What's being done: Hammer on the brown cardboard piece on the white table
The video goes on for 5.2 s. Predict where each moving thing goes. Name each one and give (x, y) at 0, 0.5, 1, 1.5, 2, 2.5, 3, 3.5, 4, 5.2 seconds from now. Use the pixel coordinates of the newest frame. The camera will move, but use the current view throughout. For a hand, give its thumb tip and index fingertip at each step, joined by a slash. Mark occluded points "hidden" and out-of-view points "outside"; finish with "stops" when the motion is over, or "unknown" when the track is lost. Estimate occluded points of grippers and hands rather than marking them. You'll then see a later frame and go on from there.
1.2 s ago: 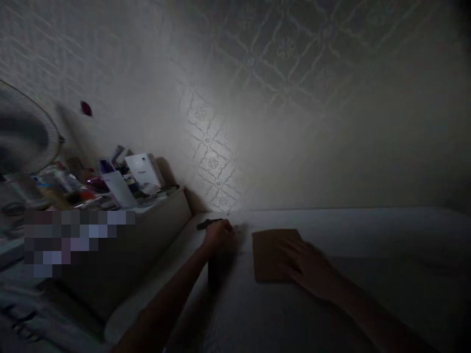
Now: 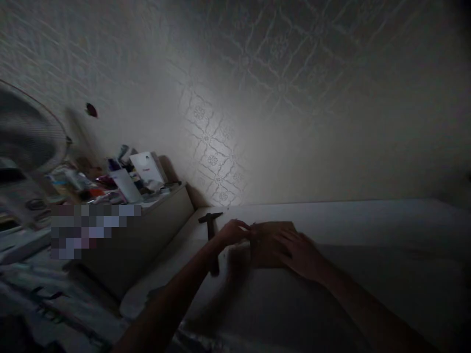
hammer with dark metal head: (212, 237) (210, 237) (264, 227) (303, 212) (281, 230) (273, 236) (272, 235) (272, 236) (272, 236) (285, 222)
left hand: (254, 235)/(249, 234) (215, 243)/(207, 246) (269, 241)/(267, 236) (283, 259)/(282, 248) (267, 258)/(265, 238) (267, 259)/(262, 238) (267, 259)/(263, 237) (267, 258)/(262, 237) (267, 258)/(262, 238) (228, 208)/(225, 209)
right hand: (274, 252)/(272, 237) (278, 246)/(273, 237) (281, 229)/(272, 229) (300, 228)/(296, 217) (290, 244)/(280, 236) (283, 249)/(274, 242) (282, 249)/(273, 242) (282, 250)/(273, 244) (282, 250)/(273, 242) (291, 236)/(283, 228)

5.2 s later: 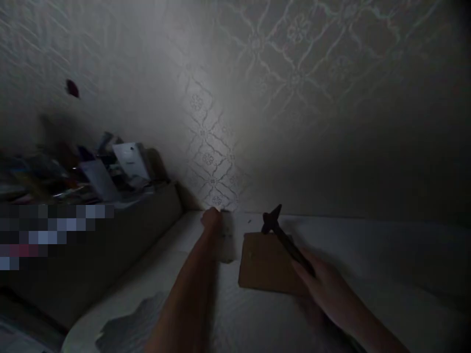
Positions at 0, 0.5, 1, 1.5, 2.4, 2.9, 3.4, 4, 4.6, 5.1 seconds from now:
hammer with dark metal head: (288, 243) (288, 242) (290, 244) (285, 247) (279, 260) (278, 261) (279, 260) (278, 261) (293, 244) (300, 241)
small metal nail: hidden (247, 229) (248, 239) (249, 250) (252, 250) (251, 250) (251, 250) (251, 249) (256, 251) hidden
left hand: (221, 214)/(217, 215) (245, 228)/(245, 228) (259, 251)/(258, 252) (260, 256)/(254, 250) (255, 258)/(252, 243) (256, 260)/(252, 243) (255, 260)/(253, 245) (256, 260)/(252, 244) (250, 241)/(249, 231) (249, 223)/(249, 220)
right hand: (294, 261)/(284, 248) (295, 262)/(285, 249) (294, 260)/(285, 247) (291, 268)/(281, 249) (291, 282)/(279, 267) (291, 283)/(279, 267) (291, 282)/(279, 267) (290, 282)/(279, 268) (300, 265)/(291, 252) (305, 261)/(296, 250)

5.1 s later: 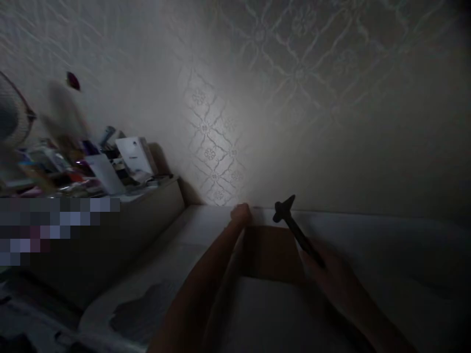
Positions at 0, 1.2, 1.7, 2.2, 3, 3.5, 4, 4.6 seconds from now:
hammer with dark metal head: (298, 233) (287, 244) (285, 242) (288, 241) (282, 250) (280, 250) (290, 239) (292, 240)
left hand: (249, 217)/(249, 214) (258, 250)/(256, 245) (262, 254)/(260, 245) (261, 244)/(260, 247) (257, 250)/(255, 238) (257, 251)/(255, 237) (240, 228)/(241, 224) (237, 221)/(237, 221)
right hand: (302, 252)/(295, 243) (296, 262)/(286, 249) (295, 264)/(284, 248) (295, 261)/(286, 249) (293, 269)/(281, 254) (292, 270)/(280, 256) (297, 260)/(288, 243) (299, 258)/(288, 242)

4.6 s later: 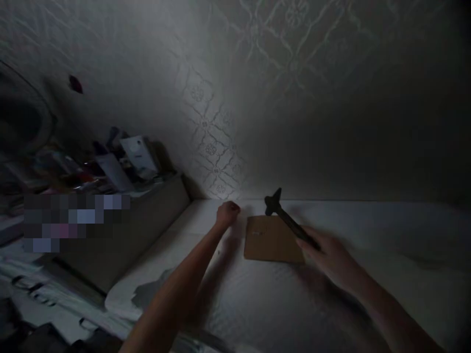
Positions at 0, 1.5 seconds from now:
hammer with dark metal head: (291, 225) (293, 237)
right hand: (298, 240)/(288, 227) (305, 253)/(293, 244)

